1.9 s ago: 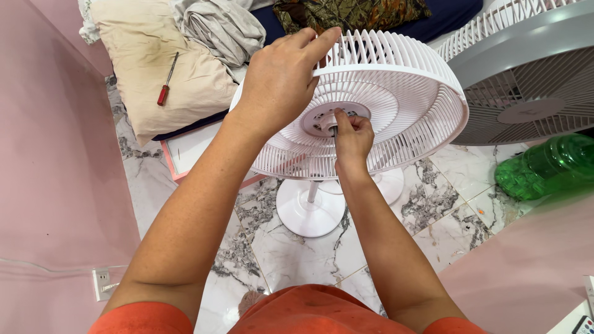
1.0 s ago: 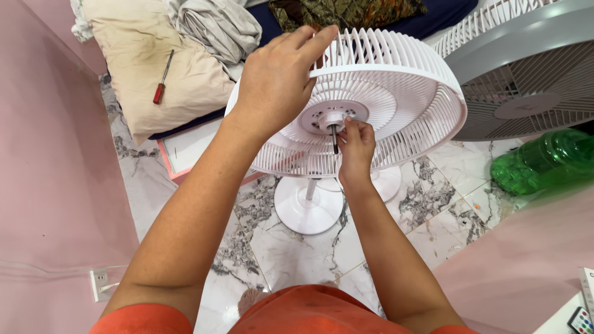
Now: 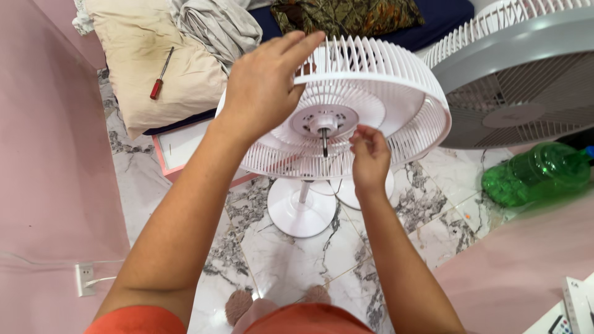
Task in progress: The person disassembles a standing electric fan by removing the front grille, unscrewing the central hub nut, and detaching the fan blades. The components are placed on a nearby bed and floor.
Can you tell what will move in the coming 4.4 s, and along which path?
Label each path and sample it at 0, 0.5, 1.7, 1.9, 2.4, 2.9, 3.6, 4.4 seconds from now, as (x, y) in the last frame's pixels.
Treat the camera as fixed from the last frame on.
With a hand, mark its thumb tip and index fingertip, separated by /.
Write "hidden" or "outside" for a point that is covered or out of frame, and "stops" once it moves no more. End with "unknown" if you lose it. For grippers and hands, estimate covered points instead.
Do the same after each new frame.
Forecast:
white plastic hub nut: (324, 123) (324, 123) (324, 123) (324, 123) (332, 140) (333, 144) (323, 148) (328, 145)
left hand: (298, 83)/(316, 33) (298, 91)/(296, 49) (275, 126)/(256, 92) (282, 145)/(267, 129) (321, 151)/(318, 137) (318, 147)/(315, 140) (288, 179)/(285, 176) (267, 183)/(256, 183)
right hand: (356, 137)/(356, 128) (336, 143)/(340, 130) (345, 153)/(341, 141) (346, 154)/(342, 142) (344, 161)/(337, 152) (341, 144)/(346, 138) (333, 135)/(338, 135) (347, 142)/(348, 133)

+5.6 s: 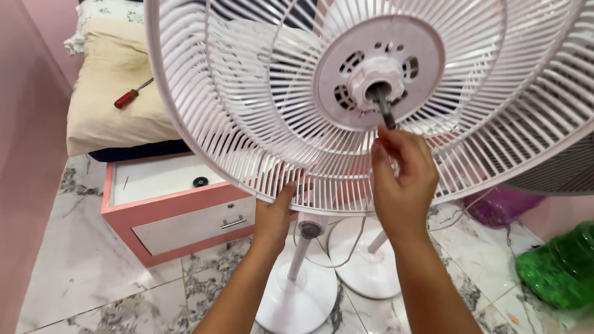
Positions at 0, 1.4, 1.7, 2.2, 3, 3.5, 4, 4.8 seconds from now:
white standing fan: (373, 93) (373, 59) (372, 69) (367, 109) (368, 118) (367, 107) (366, 95) (364, 89)
left hand: (290, 185)/(293, 175) (296, 161)/(299, 145) (292, 162)/(292, 154) (301, 186)/(304, 181) (299, 196)/(306, 192) (295, 192)/(305, 189) (294, 195)/(303, 190) (292, 200)/(300, 196)
right hand: (375, 145)/(380, 130) (366, 76)/(379, 76) (362, 81)/(381, 83) (397, 124)/(377, 122) (380, 124)/(366, 130) (376, 118)/(377, 110) (378, 109)/(377, 98) (372, 112)/(374, 99)

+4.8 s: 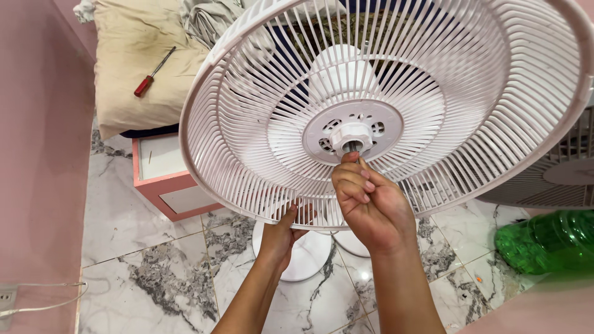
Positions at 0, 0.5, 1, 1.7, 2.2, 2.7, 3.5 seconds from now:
white plastic hub nut: (352, 138) (352, 138) (352, 138) (350, 138) (345, 135) (355, 139) (368, 149)
left hand: (292, 207)/(299, 201) (291, 209)/(298, 203) (291, 206)/(296, 198) (292, 207)/(296, 197) (291, 207)/(298, 199) (207, 201)/(186, 187) (343, 140)/(348, 164)
right hand: (357, 163)/(359, 156) (361, 159)/(354, 153) (364, 164)/(360, 153) (366, 116)/(375, 130) (366, 111)/(375, 127) (389, 160)/(375, 153) (384, 158)/(371, 160)

